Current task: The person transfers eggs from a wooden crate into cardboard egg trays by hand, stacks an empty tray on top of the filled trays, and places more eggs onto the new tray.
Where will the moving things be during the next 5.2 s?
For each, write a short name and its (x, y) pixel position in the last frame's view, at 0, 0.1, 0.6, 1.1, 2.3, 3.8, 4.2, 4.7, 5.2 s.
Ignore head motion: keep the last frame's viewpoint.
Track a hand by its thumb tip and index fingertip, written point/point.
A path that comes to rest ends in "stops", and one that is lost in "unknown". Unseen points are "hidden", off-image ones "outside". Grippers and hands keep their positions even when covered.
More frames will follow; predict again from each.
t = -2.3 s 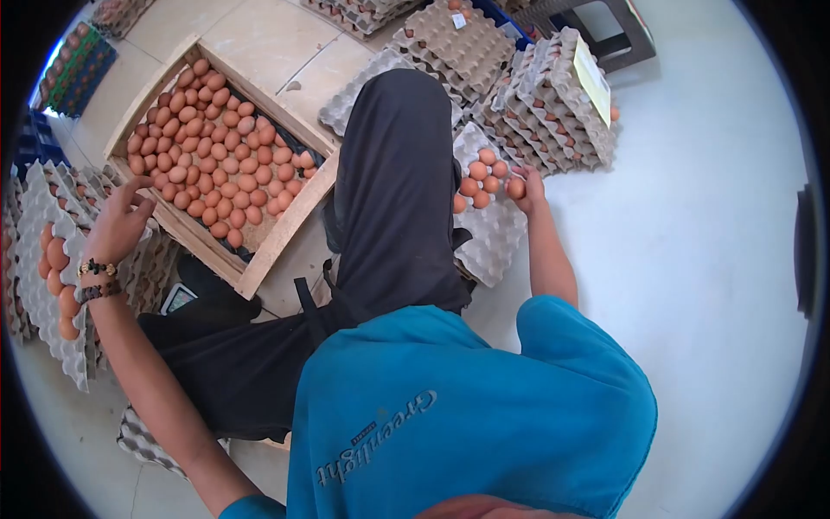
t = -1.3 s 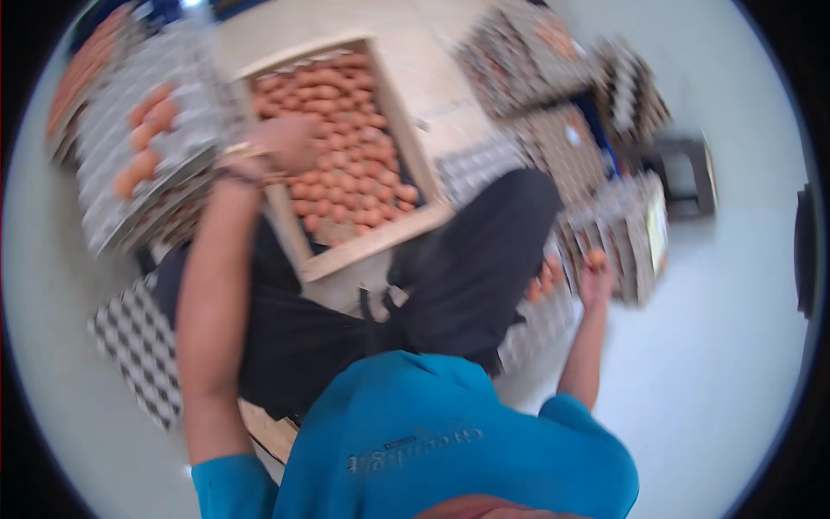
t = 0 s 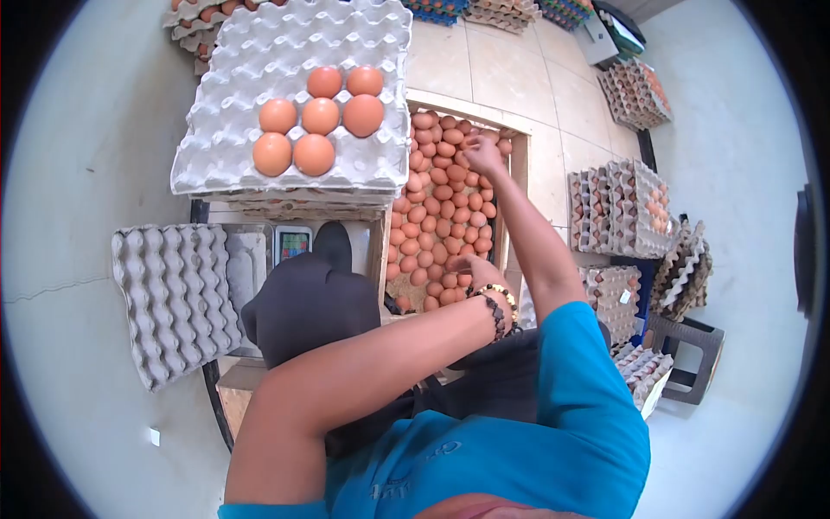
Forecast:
brown egg: hidden hidden hidden hidden (538, 298) (545, 424) stops
brown egg: hidden hidden hidden hidden (513, 286) (557, 438) (557, 430) (562, 421) (562, 421)
brown egg: hidden hidden hidden hidden (513, 310) (555, 451) (552, 441) (564, 430) (570, 401)
left hand: (480, 303)/(475, 286) (475, 303)/(472, 287) (457, 304)/(456, 279) (461, 295)/(451, 277) (491, 234)/(485, 213) (463, 235)/(471, 219) (463, 238)/(473, 223) (465, 240)/(474, 220) (472, 250)/(479, 228)
right hand: (465, 145)/(468, 138) (450, 154)/(461, 126) (399, 141)/(404, 118) (395, 137)/(406, 126) (561, 286)/(533, 303) (566, 439)/(565, 433) (566, 427)/(554, 429) (578, 428)/(568, 419) (566, 401)/(576, 393)

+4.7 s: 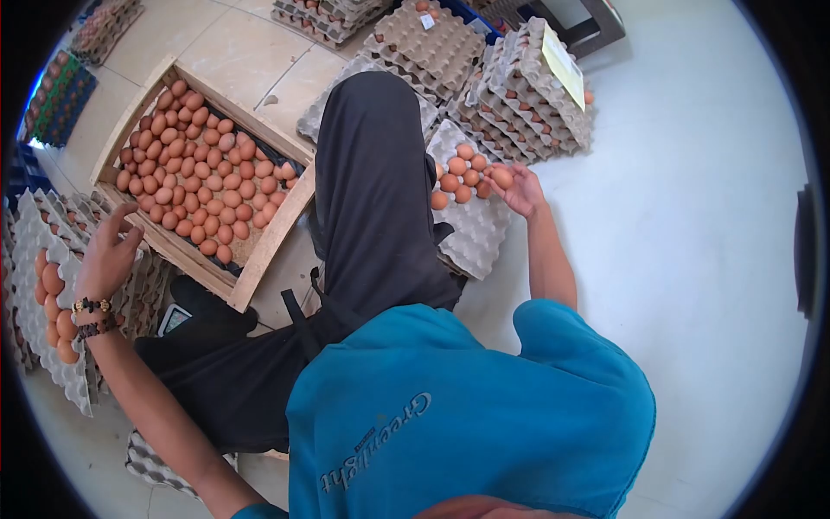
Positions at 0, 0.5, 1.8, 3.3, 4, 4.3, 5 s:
brown egg: (501, 178) (465, 151) hidden hidden (442, 154) stops
brown egg: hidden hidden hidden (164, 125) (481, 105) (492, 210) (499, 210)
brown egg: hidden hidden hidden (164, 148) (495, 130) (502, 171) (508, 224)
left hand: (134, 230)/(134, 206) (136, 232)/(135, 208) (103, 212)/(100, 210) (175, 198)/(172, 202) (176, 206)/(171, 202) (179, 211)/(174, 201) (172, 217)/(169, 202)
right hand: (511, 162)/(491, 165) (459, 156)/(463, 138) (228, 168)/(226, 149) (152, 113)/(150, 135) (497, 99)/(483, 105) (480, 210)/(497, 203) (510, 208)/(502, 199)

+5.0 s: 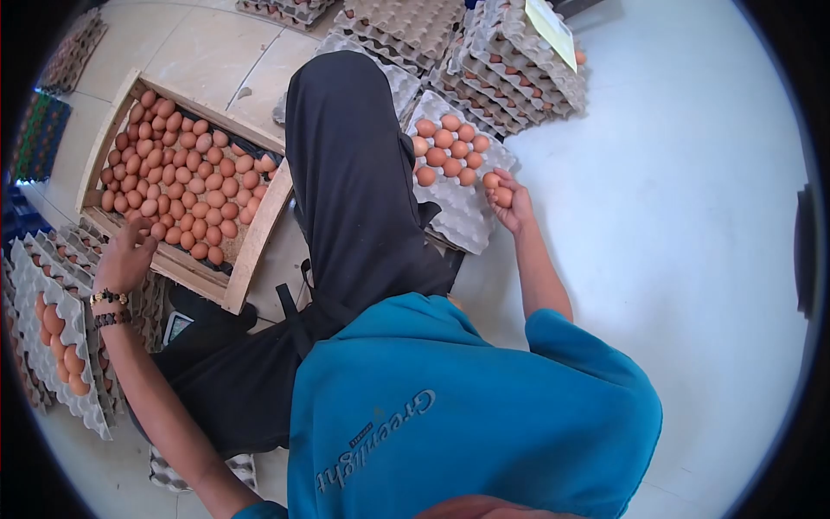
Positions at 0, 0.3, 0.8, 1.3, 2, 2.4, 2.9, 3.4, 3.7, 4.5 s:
brown egg: (492, 182) (487, 191) (487, 191) (499, 155) (33, 349) (50, 356) stops
brown egg: (502, 196) (496, 205) (496, 193) (496, 178) hidden hidden (108, 144) (208, 121) (47, 260) (30, 296)
left hand: (151, 237)/(147, 222) (152, 237)/(147, 224) (156, 234)/(150, 223) (160, 243)/(153, 242) (215, 239)/(213, 221) (214, 239)/(212, 227) (188, 251)/(182, 241) (196, 247)/(190, 243) (230, 205)/(234, 196) (205, 231)/(210, 217)
right hand: (502, 179)/(494, 170) (492, 190)/(488, 181) (478, 195)/(496, 178) (503, 154)/(493, 146) unknown

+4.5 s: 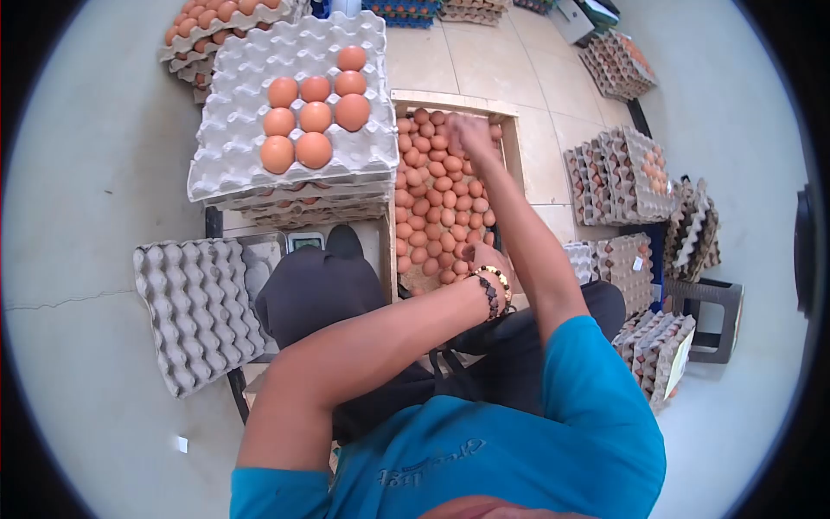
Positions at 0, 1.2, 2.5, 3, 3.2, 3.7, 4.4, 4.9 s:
brown egg: hidden hidden (509, 196) (507, 226) (512, 223) (381, 42) (311, 57) (320, 62)
brown egg: hidden hidden (497, 230) (498, 265) (507, 264) (511, 262) (545, 222) (515, 165)
brown egg: hidden hidden (508, 253) (508, 284) (515, 286) (518, 282) (546, 239) (535, 257)
left hand: (491, 282)/(492, 276) (473, 237)/(465, 229) (469, 181)/(470, 168) (508, 246)/(532, 214) (509, 244)/(530, 215) (359, 17)/(403, 43) (319, 60)/(304, 49) (539, 276)/(564, 243)
right hand: (452, 115)/(447, 122) (431, 147)/(441, 131) (530, 198)/(496, 188) (524, 224)/(488, 218) (531, 232)/(496, 222) (520, 252)/(503, 237) (572, 197)/(541, 198) (567, 207)/(535, 215)

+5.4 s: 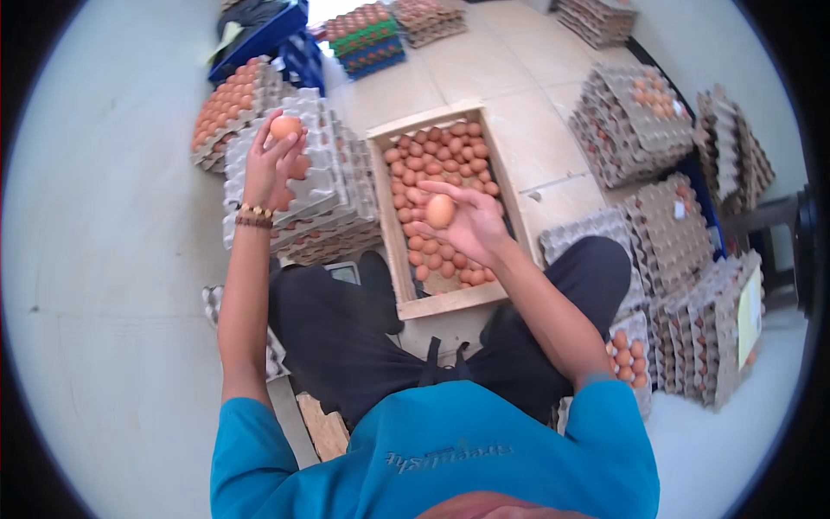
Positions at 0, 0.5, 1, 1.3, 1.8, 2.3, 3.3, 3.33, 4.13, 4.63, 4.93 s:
brown egg: (285, 128) (252, 136) hidden hidden hidden hidden (260, 150) stops
brown egg: (440, 210) (455, 204) (643, 186) (659, 349) (603, 388) hidden hidden hidden hidden hidden hidden
brown egg: hidden hidden hidden hidden hidden hidden hidden hidden hidden (427, 150) (407, 175)
brown egg: hidden hidden hidden hidden hidden hidden hidden hidden hidden (449, 175) (439, 204)
left hand: (294, 134)/(287, 112) (260, 139)/(249, 127) (261, 141)/(258, 129) (340, 173)/(347, 149) (498, 358)/(524, 345) (426, 347)/(448, 329) (101, 284)/(96, 266) (100, 284)/(96, 265) unknown
right hand: (454, 189)/(422, 186) (465, 189)/(441, 179) (664, 192)/(653, 161) (668, 349)/(665, 342) (597, 388)/(613, 387) (617, 230)/(621, 227) (450, 154)/(468, 146) (451, 154)/(467, 146) unknown

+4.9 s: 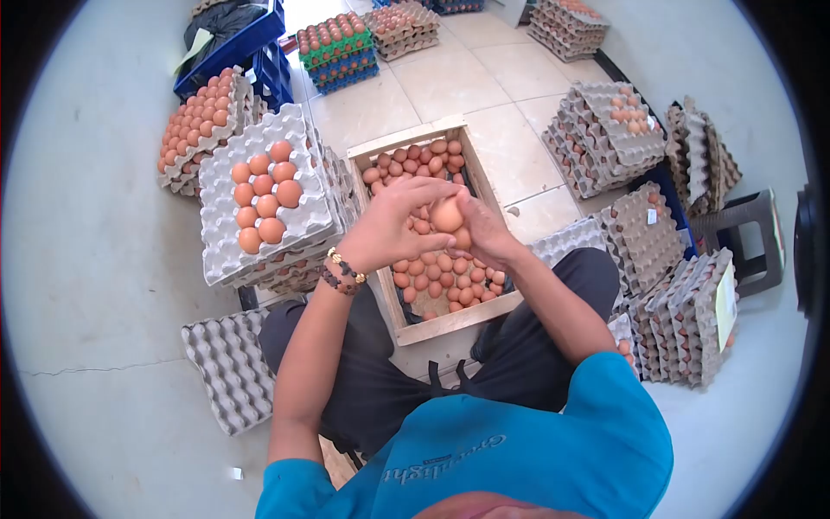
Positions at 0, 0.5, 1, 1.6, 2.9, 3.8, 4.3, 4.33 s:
brown egg: (447, 214) (406, 171) (407, 199) (366, 190) (214, 243) (229, 250) stops
brown egg: (439, 189) (458, 192) (454, 200) (400, 183) (294, 219) stops
brown egg: (460, 237) (466, 230) (486, 237) (481, 246) (489, 228) (316, 239) (228, 246) (214, 251)
left hand: (448, 232)/(456, 186) (406, 181)/(413, 148) (439, 210)/(438, 180) (398, 195)/(386, 171) (224, 245)/(212, 218) (429, 287)/(444, 254) (249, 249)/(222, 237) (230, 250)/(205, 242)
right hand: (465, 186)/(429, 203) (441, 232)/(439, 208) (474, 222)/(448, 184) (466, 230)/(440, 192) (478, 200)/(461, 198) (432, 271)/(432, 234) (434, 244)/(427, 235) (437, 237)/(431, 230)

